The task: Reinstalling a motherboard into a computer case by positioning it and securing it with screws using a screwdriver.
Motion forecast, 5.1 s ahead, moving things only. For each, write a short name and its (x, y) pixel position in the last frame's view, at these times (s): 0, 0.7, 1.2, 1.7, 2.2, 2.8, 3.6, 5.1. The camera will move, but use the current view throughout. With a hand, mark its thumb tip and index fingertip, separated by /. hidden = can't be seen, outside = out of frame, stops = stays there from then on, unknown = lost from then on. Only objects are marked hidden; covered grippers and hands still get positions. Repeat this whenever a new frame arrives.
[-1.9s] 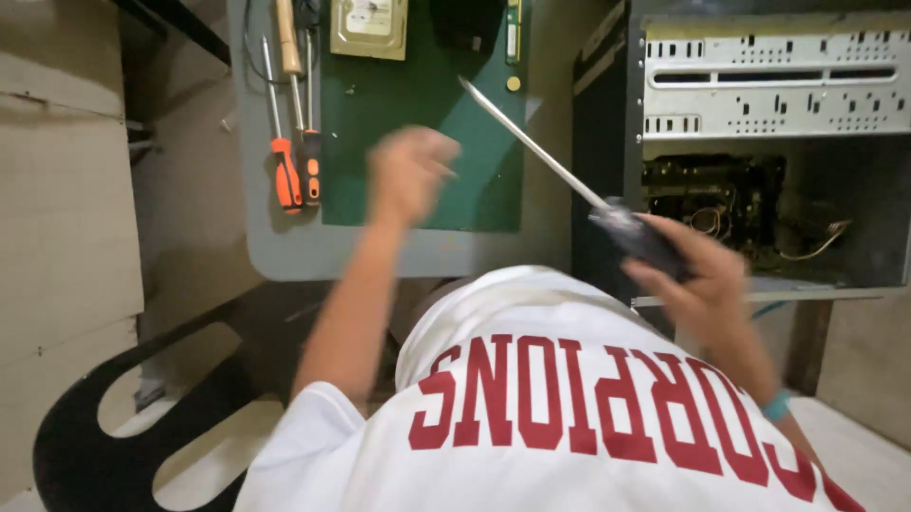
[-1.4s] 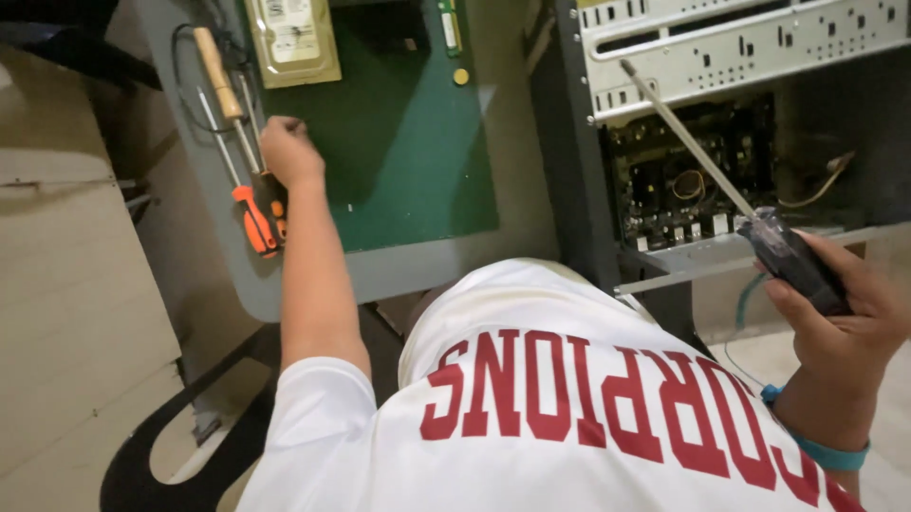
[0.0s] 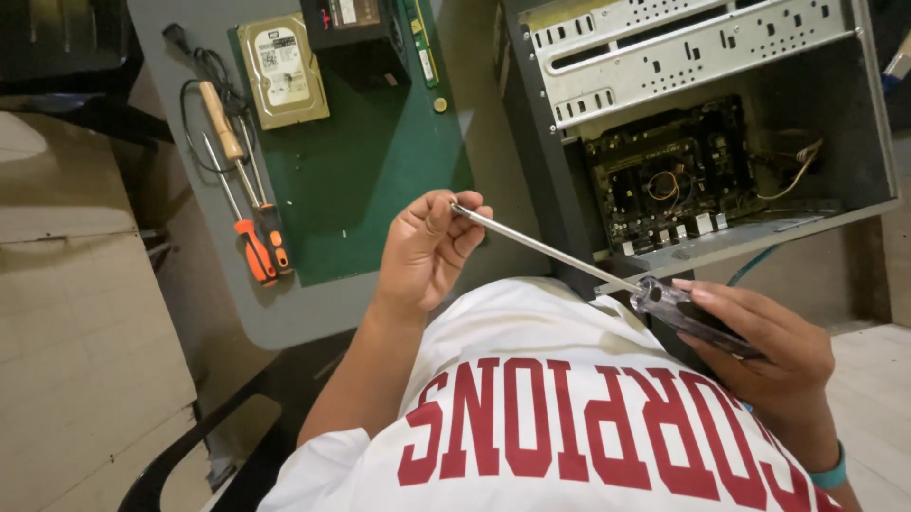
long screwdriver with black and clear handle: (615, 282) (633, 286) (785, 229) (847, 242) (741, 230) (720, 231) (705, 225) (695, 227)
small metal screw: (453, 205) (490, 201) (609, 141) (638, 190) (638, 207) (630, 205) (630, 200) hidden
left hand: (444, 203)/(457, 207) (478, 198)/(487, 205) (605, 138)/(610, 145) (633, 143)/(632, 134) (613, 188)/(650, 138) (634, 162)/(629, 165) (617, 155)/(643, 135) unknown
right hand: (682, 335)/(697, 296) (698, 345)/(712, 294) (905, 290)/outside outside (787, 235)/(836, 218) (760, 240)/(803, 227) (729, 246)/(765, 222) (697, 245)/(739, 240)

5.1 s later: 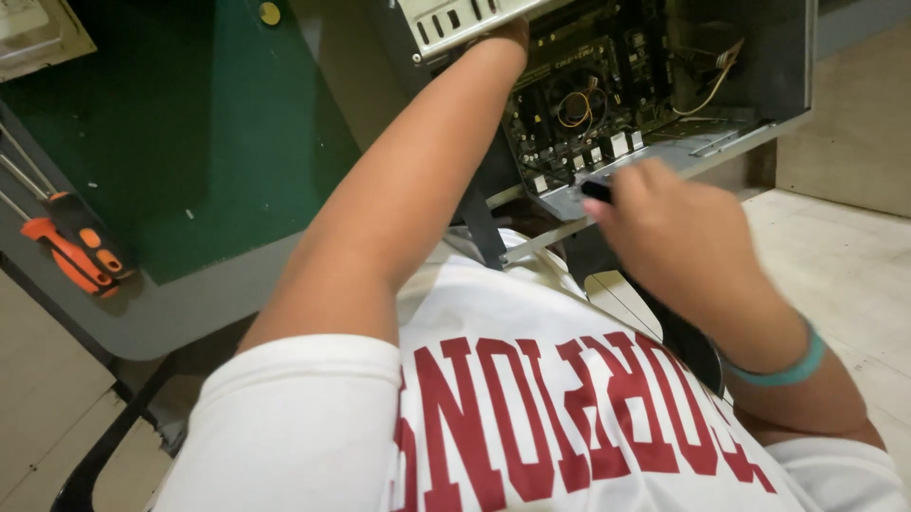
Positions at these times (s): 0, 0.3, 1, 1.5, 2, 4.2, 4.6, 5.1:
long screwdriver with black and clear handle: (591, 189) (611, 197) (592, 195) (618, 185) (611, 189) (631, 162) (597, 198) (605, 197)
right hand: (593, 211)/(637, 202) (637, 206)/(638, 190) (594, 208)/(636, 202) (652, 221)/(665, 168) (676, 226)/(672, 186) (646, 192)/(654, 198) (611, 213)/(637, 197) (637, 207)/(635, 198)

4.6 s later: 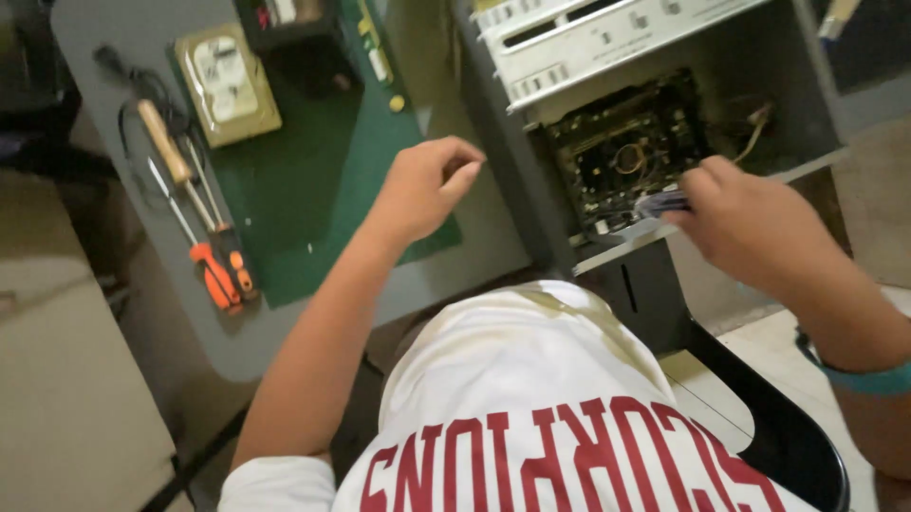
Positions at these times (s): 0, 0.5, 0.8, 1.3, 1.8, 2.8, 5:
long screwdriver with black and clear handle: (655, 205) (661, 203) (679, 214) (663, 209) (668, 191) (684, 191) (665, 217)
left hand: (476, 166)/(480, 165) (567, 150)/(564, 140) (546, 167)/(539, 174) (546, 156)/(548, 168) (540, 149)/(554, 161) (541, 148)/(552, 161) unknown
right hand: (669, 215)/(692, 202) (693, 210)/(690, 201) (687, 205)/(736, 220) (669, 198)/(707, 203) (680, 166)/(723, 182) (721, 210)/(710, 178) (663, 234)/(711, 219)

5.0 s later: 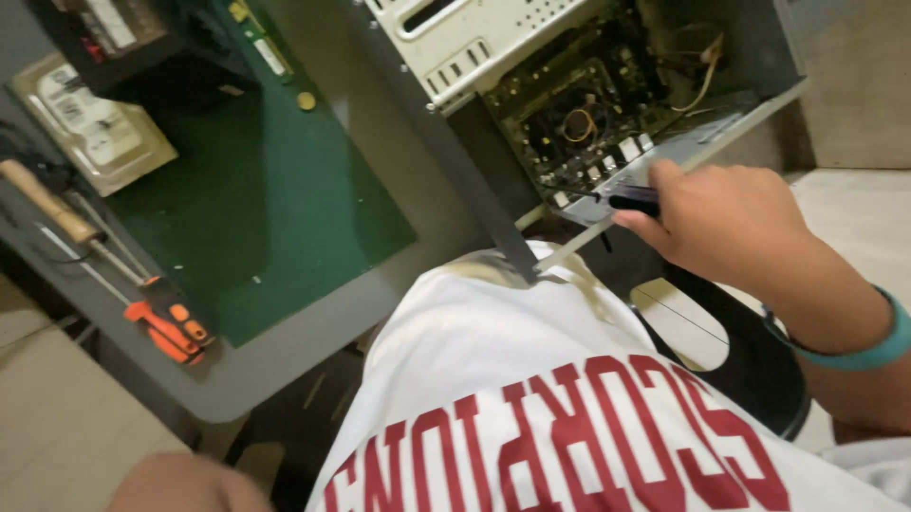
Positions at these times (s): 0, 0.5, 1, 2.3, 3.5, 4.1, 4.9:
long screwdriver with black and clear handle: (623, 199) (609, 201) (613, 208) (750, 321) (685, 320) (677, 340) (684, 337)
small metal screw: hidden hidden hidden (484, 260) (460, 256) (473, 273) (480, 272)
right hand: (623, 221)/(672, 194) (624, 216)/(685, 216) (632, 240)/(634, 195) (886, 359)/outside (805, 370)/(879, 346) (800, 400)/(860, 382) (804, 402)/(840, 380)

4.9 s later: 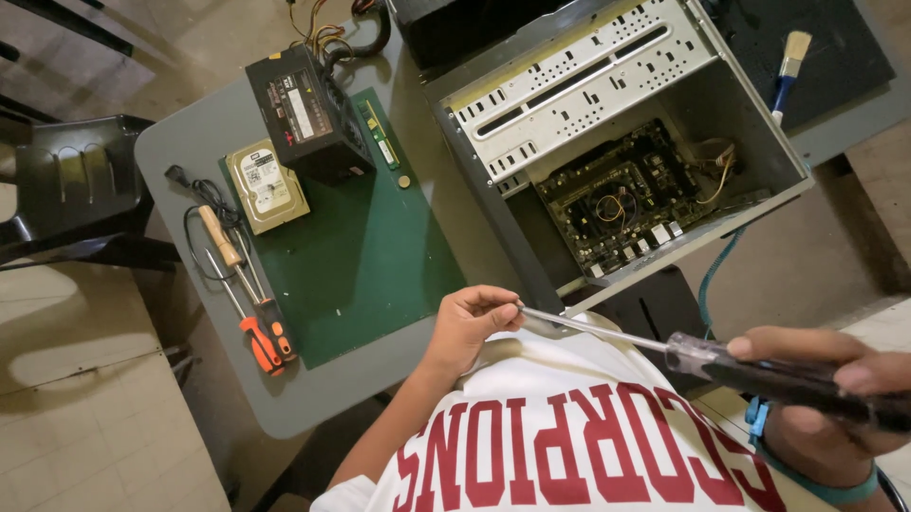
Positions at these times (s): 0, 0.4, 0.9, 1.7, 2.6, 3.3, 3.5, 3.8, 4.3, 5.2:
long screwdriver with black and clear handle: (683, 353) (681, 324) (750, 275) (616, 182) (588, 171) (579, 176) (581, 158) (574, 169) (587, 164) (583, 162)
small metal screw: (520, 306) (505, 295) (548, 239) hidden hidden hidden hidden hidden hidden hidden
left hand: (513, 309)/(515, 300) (502, 300)/(504, 288) (497, 256)/(500, 234) (473, 276)/(475, 263) (468, 278)/(471, 266) (551, 277)/(555, 270) stops
right hand: (794, 415)/(819, 390) (785, 368)/(833, 335) (874, 325)/(857, 273) (626, 183)/(652, 157) (598, 174)/(619, 145) (610, 181)/(584, 173) (574, 167)/(597, 142) (604, 164)/(586, 149) (599, 167)/(607, 131) (592, 165)/(601, 138)

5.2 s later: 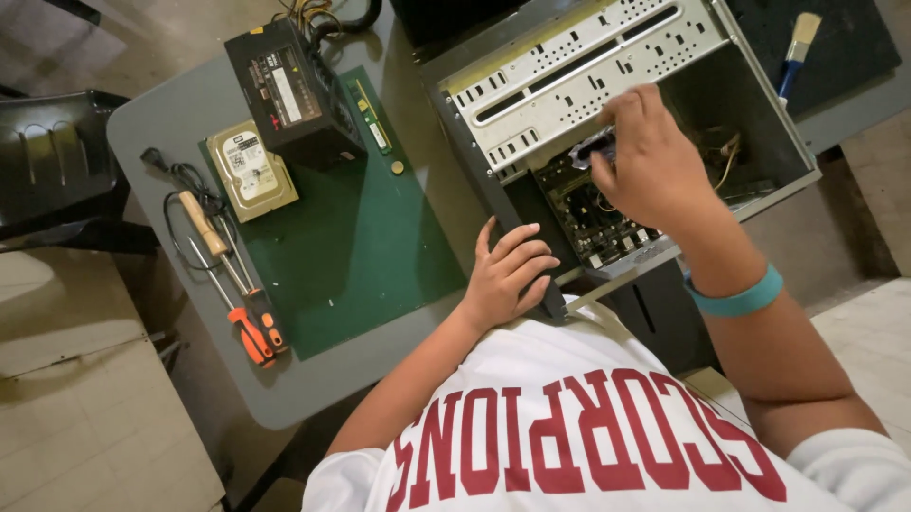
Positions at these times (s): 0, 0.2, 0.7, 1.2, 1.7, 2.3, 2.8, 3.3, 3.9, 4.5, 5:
right hand: (597, 153)/(608, 125) (598, 141)/(617, 126) (615, 163)/(617, 141) (597, 166)/(609, 138) (594, 162)/(600, 127) (601, 168)/(601, 144) (588, 137)/(622, 131) (578, 160)/(598, 142) (600, 162)/(629, 142) (588, 146)/(609, 136) (596, 144)/(603, 116)

